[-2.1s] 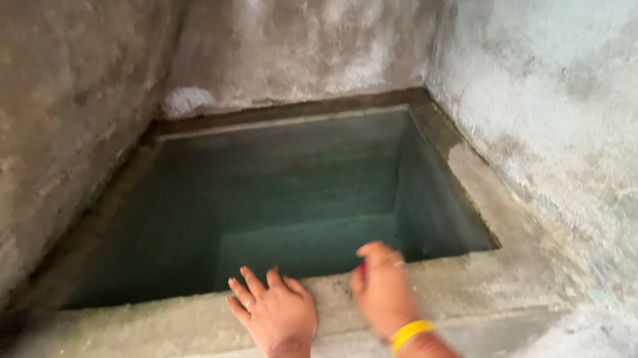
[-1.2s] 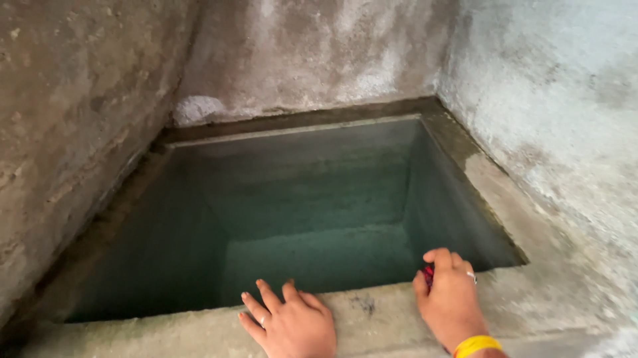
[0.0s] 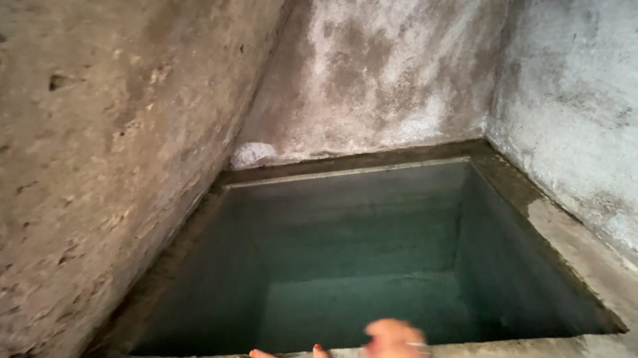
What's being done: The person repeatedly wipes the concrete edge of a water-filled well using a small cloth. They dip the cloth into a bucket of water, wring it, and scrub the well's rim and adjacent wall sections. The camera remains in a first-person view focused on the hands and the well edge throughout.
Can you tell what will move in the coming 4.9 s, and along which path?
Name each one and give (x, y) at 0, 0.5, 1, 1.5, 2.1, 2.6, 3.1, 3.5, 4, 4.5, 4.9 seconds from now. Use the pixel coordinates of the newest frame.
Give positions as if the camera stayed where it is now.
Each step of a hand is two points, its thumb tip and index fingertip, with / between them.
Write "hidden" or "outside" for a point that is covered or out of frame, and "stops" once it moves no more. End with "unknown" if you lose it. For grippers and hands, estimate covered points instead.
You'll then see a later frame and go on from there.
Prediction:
red and navy patterned cloth: (466, 343) (483, 343) (431, 341) (421, 345) (456, 343) (477, 350) (376, 354) (449, 342) (490, 341) (376, 351) (510, 340)
right hand: (372, 344)/(383, 327) (478, 345)/(487, 329) (429, 347)/(429, 320) (423, 349)/(424, 328) (456, 341)/(459, 324) (462, 348)/(469, 326) (377, 356)/(379, 345) (441, 345)/(443, 329) (476, 342)/(478, 331) (373, 354)/(377, 338) (493, 340)/(503, 325)

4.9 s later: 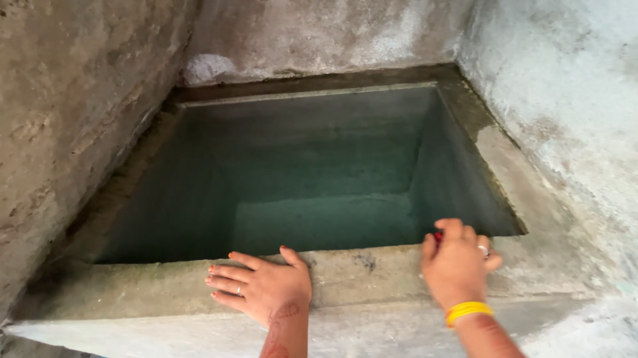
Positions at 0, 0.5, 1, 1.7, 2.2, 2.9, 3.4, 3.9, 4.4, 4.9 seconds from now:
red and navy patterned cloth: (439, 238) (362, 251) (322, 256) (391, 248) (440, 243) (445, 242) (396, 257) (401, 251) (481, 250) (484, 244)
left hand: (282, 251)/(227, 255) (282, 253)/(228, 256) (284, 256)/(227, 257) (281, 252)/(225, 254) (281, 254)/(225, 256) (282, 255)/(229, 257) (275, 251)/(224, 257) (277, 255)/(225, 258) (276, 256)/(223, 258) (262, 254)/(214, 263)
right hand: (425, 239)/(435, 226) (361, 251)/(363, 234) (326, 258)/(329, 244) (360, 250)/(365, 236) (428, 246)/(434, 233) (435, 246)/(438, 236) (395, 260)/(398, 239) (404, 258)/(403, 244) (464, 253)/(468, 240) (467, 241)/(473, 210)

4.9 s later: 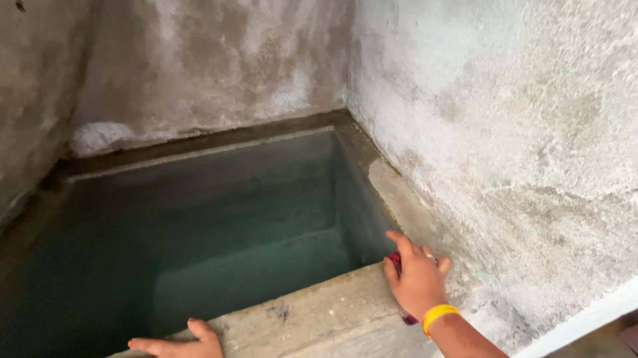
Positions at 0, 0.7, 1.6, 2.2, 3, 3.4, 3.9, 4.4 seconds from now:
red and navy patterned cloth: (396, 264) (373, 271) outside outside outside outside outside outside
left hand: (192, 319)/(136, 343) (209, 314)/(148, 331) outside outside outside outside outside outside
right hand: (383, 264)/(383, 235) (361, 272)/(366, 254) (206, 336)/(205, 329) outside outside outside outside outside

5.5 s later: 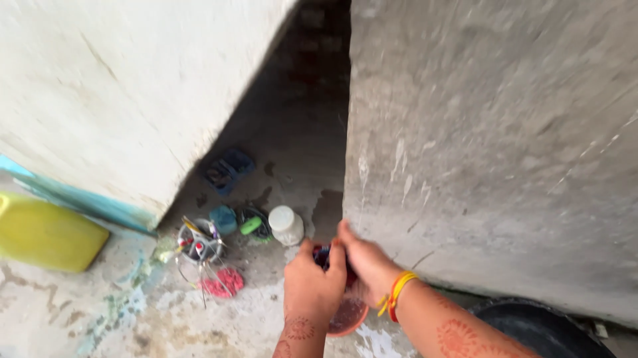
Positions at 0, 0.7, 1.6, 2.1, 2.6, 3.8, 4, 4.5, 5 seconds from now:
red and navy patterned cloth: (325, 259) hidden hidden (533, 315) hidden hidden hidden hidden outside
left hand: (335, 245)/(321, 250) (318, 240)/(321, 247) (339, 245)/(333, 257) (428, 182)/(412, 232) unknown
right hand: (343, 225)/(328, 247) (323, 218)/(324, 237) (362, 213)/(357, 257) unknown

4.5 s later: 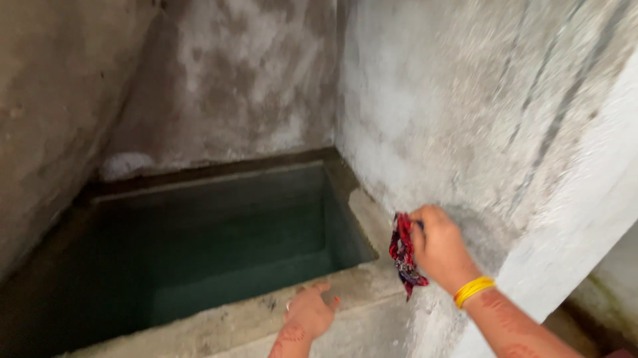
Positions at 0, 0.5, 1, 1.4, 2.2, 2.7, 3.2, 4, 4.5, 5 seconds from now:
red and navy patterned cloth: (406, 253) (386, 285) (351, 279) (369, 259) (346, 274) (375, 268) (350, 275) (364, 261) (345, 272) (332, 280)
left hand: (339, 302)/(326, 285) (311, 290)/(306, 281) (307, 277)/(303, 279) (305, 277)/(300, 280) (305, 277)/(301, 281) (307, 277)/(302, 281) (306, 277)/(301, 283) (306, 277)/(302, 284) (305, 279)/(301, 285) (300, 281)/(301, 285)
right hand: (413, 229)/(411, 223) (378, 284)/(386, 256) (345, 280)/(353, 262) (365, 267)/(365, 256) (342, 275)/(345, 269) (371, 266)/(371, 260) (351, 275)/(351, 270) (357, 273)/(358, 265) (344, 283)/(344, 275) (325, 297)/(327, 288)

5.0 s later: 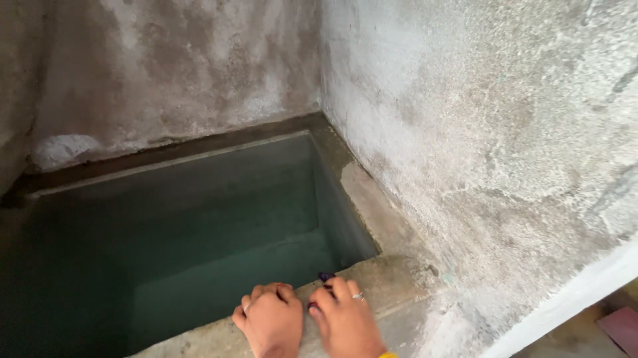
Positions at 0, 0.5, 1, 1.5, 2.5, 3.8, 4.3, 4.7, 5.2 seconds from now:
red and navy patterned cloth: (324, 285) (342, 278) (344, 268) (384, 256) (337, 297) (387, 233) (385, 259) (383, 248) hidden
left hand: (283, 289)/(286, 292) (289, 299)/(293, 281) (288, 306)/(292, 285) (284, 305)/(294, 288) (286, 296)/(288, 294) (291, 301)/(295, 290) (286, 300)/(292, 294) stops
right hand: (316, 309)/(318, 297) (319, 304)/(315, 290) (340, 282)/(339, 271) (376, 267)/(377, 259) (331, 308)/(334, 299) (380, 251)/(373, 242) (379, 263)/(378, 259) (378, 248)/(379, 247) (386, 245)/(387, 244)

